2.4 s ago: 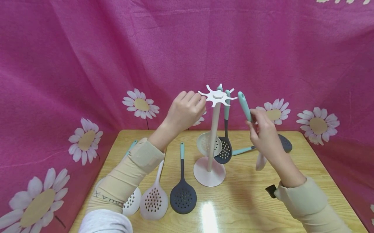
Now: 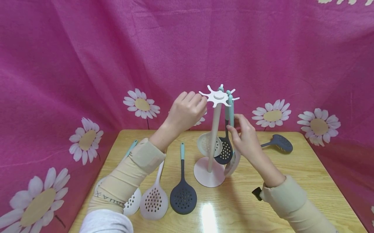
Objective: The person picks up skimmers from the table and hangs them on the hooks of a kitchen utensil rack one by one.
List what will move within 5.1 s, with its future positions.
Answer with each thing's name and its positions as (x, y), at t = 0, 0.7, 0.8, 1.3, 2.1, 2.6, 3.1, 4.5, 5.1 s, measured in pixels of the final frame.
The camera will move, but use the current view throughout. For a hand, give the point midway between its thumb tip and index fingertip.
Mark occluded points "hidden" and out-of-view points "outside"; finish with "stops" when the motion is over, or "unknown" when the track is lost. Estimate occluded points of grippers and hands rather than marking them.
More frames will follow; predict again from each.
right hand: (230, 121) (228, 122) (228, 122) (227, 122) (234, 118) (239, 124) (239, 133) (243, 148) (243, 151)

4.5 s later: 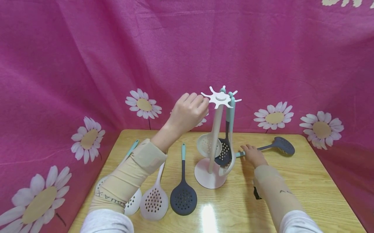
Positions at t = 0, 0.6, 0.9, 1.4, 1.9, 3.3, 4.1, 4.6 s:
dark gray skimmer with teal handle: (280, 145) (281, 145) (281, 146) (283, 148) (283, 148) (281, 149) (261, 160) (255, 164)
right hand: (244, 149) (244, 152) (243, 154) (246, 157) (246, 157) (250, 127) (253, 113) (249, 115)

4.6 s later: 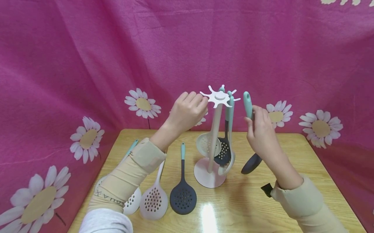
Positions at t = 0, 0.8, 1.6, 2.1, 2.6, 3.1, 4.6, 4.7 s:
dark gray skimmer with teal handle: (253, 162) (244, 172) (234, 173) (230, 172) (226, 170) stops
right hand: (248, 114) (236, 122) (230, 123) (227, 123) (225, 123) (224, 123) (239, 101) (239, 101)

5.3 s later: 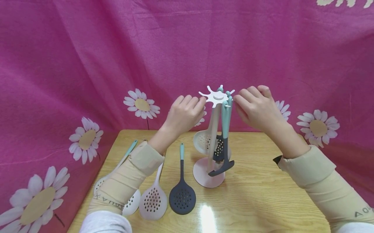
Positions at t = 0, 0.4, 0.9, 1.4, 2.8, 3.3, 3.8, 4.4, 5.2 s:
dark gray skimmer with teal handle: (182, 192) (182, 192) (182, 192) (182, 192) (182, 192) (186, 193) (184, 193) (181, 182) (174, 156)
left hand: (204, 104) (204, 105) (189, 114) (184, 133) (187, 157) (185, 157) (186, 156) (188, 143) (189, 115)

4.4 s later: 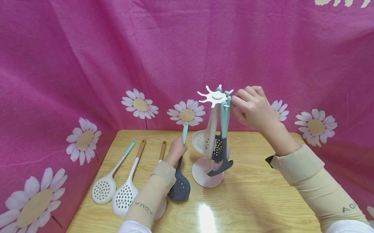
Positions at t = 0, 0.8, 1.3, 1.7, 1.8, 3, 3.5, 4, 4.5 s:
dark gray skimmer with teal handle: (180, 183) (174, 156) (172, 144) (175, 136) (177, 133) (189, 131) (192, 133) (193, 136) (193, 138)
left hand: (186, 143) (188, 115) (189, 105) (193, 102) (194, 102) (203, 109) (205, 111) stops

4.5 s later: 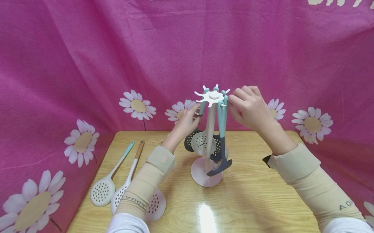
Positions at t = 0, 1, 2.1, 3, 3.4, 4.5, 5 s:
left hand: (205, 112) (196, 123) (167, 143) (165, 151) (166, 148) (167, 147) (167, 143)

